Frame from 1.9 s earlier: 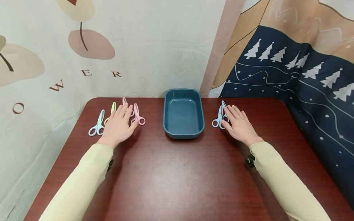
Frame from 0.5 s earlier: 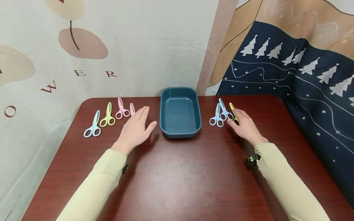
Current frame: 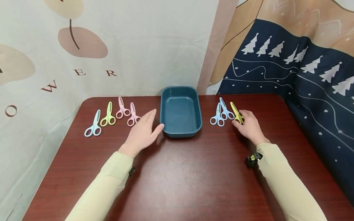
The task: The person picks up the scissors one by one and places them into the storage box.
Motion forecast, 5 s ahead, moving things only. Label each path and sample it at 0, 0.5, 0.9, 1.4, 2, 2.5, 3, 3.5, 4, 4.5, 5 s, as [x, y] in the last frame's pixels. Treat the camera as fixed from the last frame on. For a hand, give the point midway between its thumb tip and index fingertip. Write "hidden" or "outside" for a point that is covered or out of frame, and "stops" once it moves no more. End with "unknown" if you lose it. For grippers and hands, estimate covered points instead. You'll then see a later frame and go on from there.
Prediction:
left hand: [154, 117] [157, 119] [159, 119] [161, 120] [162, 121] stops
right hand: [233, 116] [236, 117] [237, 119] [237, 120] [236, 120] [236, 120] [237, 119] [238, 119] [239, 118] [240, 117] [241, 116]

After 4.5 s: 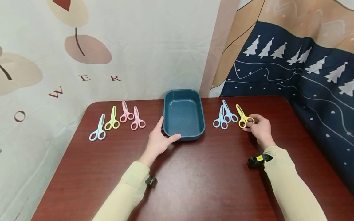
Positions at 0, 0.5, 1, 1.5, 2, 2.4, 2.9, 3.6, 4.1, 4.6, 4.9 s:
yellow scissors: [243, 117] [243, 116] [240, 113] [235, 112] [229, 110] [224, 111] [221, 111] [215, 112] [211, 113] [206, 115] [204, 116]
right hand: [243, 119] [244, 118] [241, 115] [236, 115] [230, 113] [226, 112] [223, 113] [218, 113] [214, 113] [209, 115] [207, 116]

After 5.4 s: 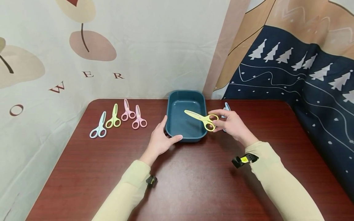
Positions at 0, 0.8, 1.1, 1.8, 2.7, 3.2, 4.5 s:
yellow scissors: [203, 119] [198, 120] [197, 121] [193, 122] [189, 124] [188, 128] [188, 132]
right hand: [206, 118] [201, 119] [199, 119] [194, 120] [190, 121] [189, 124] [187, 128]

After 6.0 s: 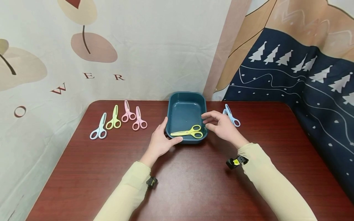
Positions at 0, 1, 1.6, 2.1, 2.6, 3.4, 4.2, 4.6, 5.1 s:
light blue scissors: [224, 113] [224, 113] [224, 113] [224, 113] [224, 113] [221, 122] [220, 127] stops
right hand: [199, 121] [208, 121] [216, 121] [221, 124] [221, 126] [220, 126] [221, 130] [217, 129] [216, 129]

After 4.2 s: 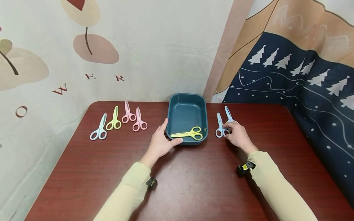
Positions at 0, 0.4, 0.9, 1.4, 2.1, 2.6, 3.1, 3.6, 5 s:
light blue scissors: [221, 127] [221, 126] [221, 126] [221, 126] [221, 127] [222, 127] [223, 124] [224, 124] [224, 119]
right hand: [220, 131] [216, 131] [216, 131] [216, 130] [218, 129] [220, 128] [221, 128] [221, 127] [223, 123]

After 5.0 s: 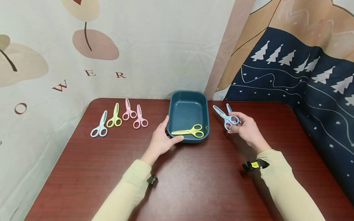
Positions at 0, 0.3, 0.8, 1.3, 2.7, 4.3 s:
light blue scissors: [226, 117] [225, 117] [223, 116] [220, 115] [210, 116] [202, 118]
right hand: [224, 121] [224, 120] [222, 118] [220, 118] [211, 118] [203, 120]

